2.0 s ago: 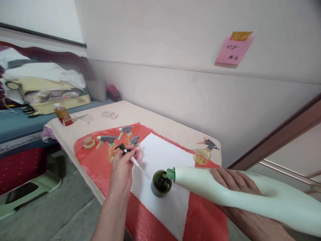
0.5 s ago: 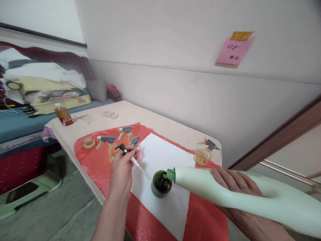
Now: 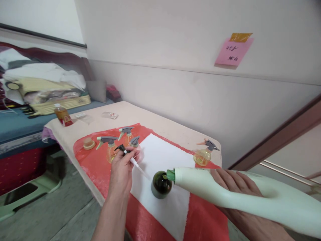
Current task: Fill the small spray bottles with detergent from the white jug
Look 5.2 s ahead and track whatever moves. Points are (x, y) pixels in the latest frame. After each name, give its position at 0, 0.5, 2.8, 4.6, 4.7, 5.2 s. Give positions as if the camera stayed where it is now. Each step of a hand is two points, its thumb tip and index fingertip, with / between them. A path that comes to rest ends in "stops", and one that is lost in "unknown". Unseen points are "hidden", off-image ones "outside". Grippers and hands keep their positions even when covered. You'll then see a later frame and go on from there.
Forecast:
white detergent jug: (256, 199) (257, 199) (257, 200) hidden (191, 154) (191, 154)
black pump head with tube: (124, 150) (123, 150) (123, 150) (131, 151) (137, 153) (161, 160)
left hand: (136, 150)/(132, 149) (136, 149)/(132, 149) (136, 150)/(132, 149) (142, 150)/(139, 149) (146, 151)/(143, 149) (170, 163)/(167, 160)

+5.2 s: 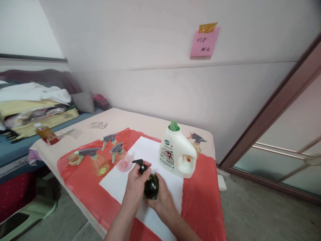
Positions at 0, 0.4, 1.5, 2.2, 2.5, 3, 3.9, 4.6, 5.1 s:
dark green bottle: (151, 187) (157, 187) (159, 184) (159, 190) (156, 191) (155, 191) (162, 197) (161, 201) (156, 193)
black pump head with tube: (141, 165) (132, 161) (136, 163) (139, 164) (134, 164) (136, 164) (144, 164) (142, 167) (143, 167)
left hand: (150, 166)/(148, 164) (141, 160)/(139, 158) (143, 164)/(142, 160) (140, 165)/(141, 160) (140, 165)/(141, 162) (143, 165)/(143, 166) (149, 171)/(151, 165) (152, 175)/(153, 171) (154, 175)/(152, 168)
right hand: (149, 201)/(155, 173) (156, 202)/(160, 175) (158, 205)/(165, 174) (171, 194)/(161, 178) (168, 198)/(162, 178) (166, 201)/(161, 179) (175, 185)/(150, 197) (170, 184)/(148, 206) (164, 192)/(163, 178)

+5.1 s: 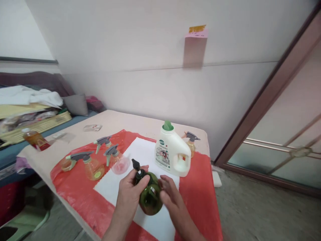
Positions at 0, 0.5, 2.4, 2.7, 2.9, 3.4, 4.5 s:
dark green bottle: (150, 194) hidden (200, 160) stops
black pump head with tube: (137, 169) hidden (208, 148) stops
pink spray bottle body: (120, 164) (120, 164) (120, 163) (136, 168) (148, 183) (148, 198) (144, 198)
grey and green spray head: (112, 152) (112, 152) (110, 152) (114, 151) (129, 155) (121, 162) (122, 164)
left hand: (148, 175)/(147, 169) (159, 183)/(154, 168) (113, 155)/(109, 155) (113, 154)/(115, 158) (124, 157)/(127, 161) (130, 163)/(137, 161) (130, 160)/(137, 164)

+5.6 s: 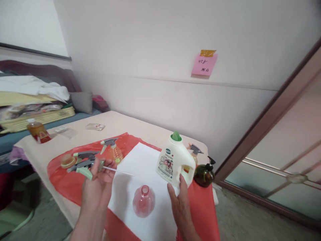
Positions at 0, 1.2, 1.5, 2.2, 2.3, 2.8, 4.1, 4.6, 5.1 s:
white detergent jug: (176, 163) (204, 195) (219, 210) (221, 206) (221, 206) (222, 201) stops
left hand: (98, 159)/(103, 160) (105, 158)/(106, 161) (102, 158)/(104, 161) stops

